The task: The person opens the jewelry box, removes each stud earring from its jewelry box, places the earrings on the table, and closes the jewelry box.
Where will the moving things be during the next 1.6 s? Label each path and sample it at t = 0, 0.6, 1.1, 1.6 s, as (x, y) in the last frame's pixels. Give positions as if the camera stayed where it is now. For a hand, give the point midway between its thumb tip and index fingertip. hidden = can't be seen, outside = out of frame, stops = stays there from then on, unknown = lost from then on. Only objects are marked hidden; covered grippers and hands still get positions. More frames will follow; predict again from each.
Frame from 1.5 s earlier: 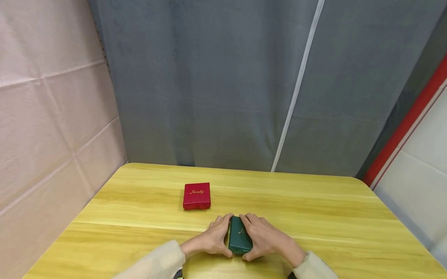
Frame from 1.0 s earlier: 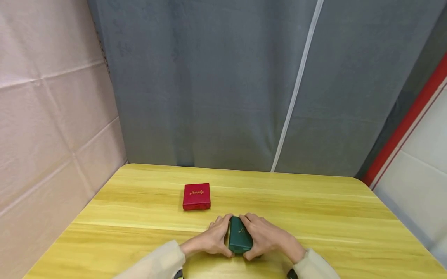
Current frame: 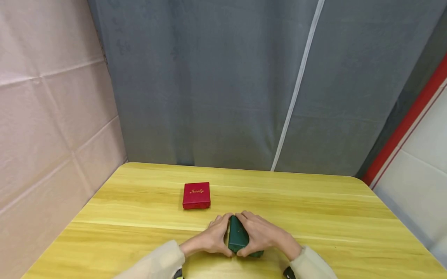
right hand: (235, 236) (235, 235) (245, 236) (249, 236)

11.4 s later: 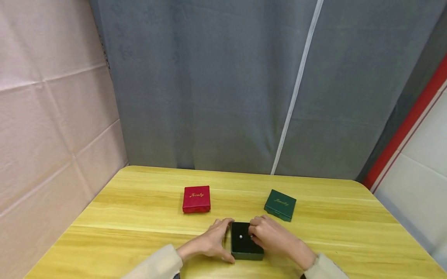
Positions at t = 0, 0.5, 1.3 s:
pearl stud earring: (251, 236) (251, 235) (255, 227)
right hand: (251, 240) (251, 240) (254, 231)

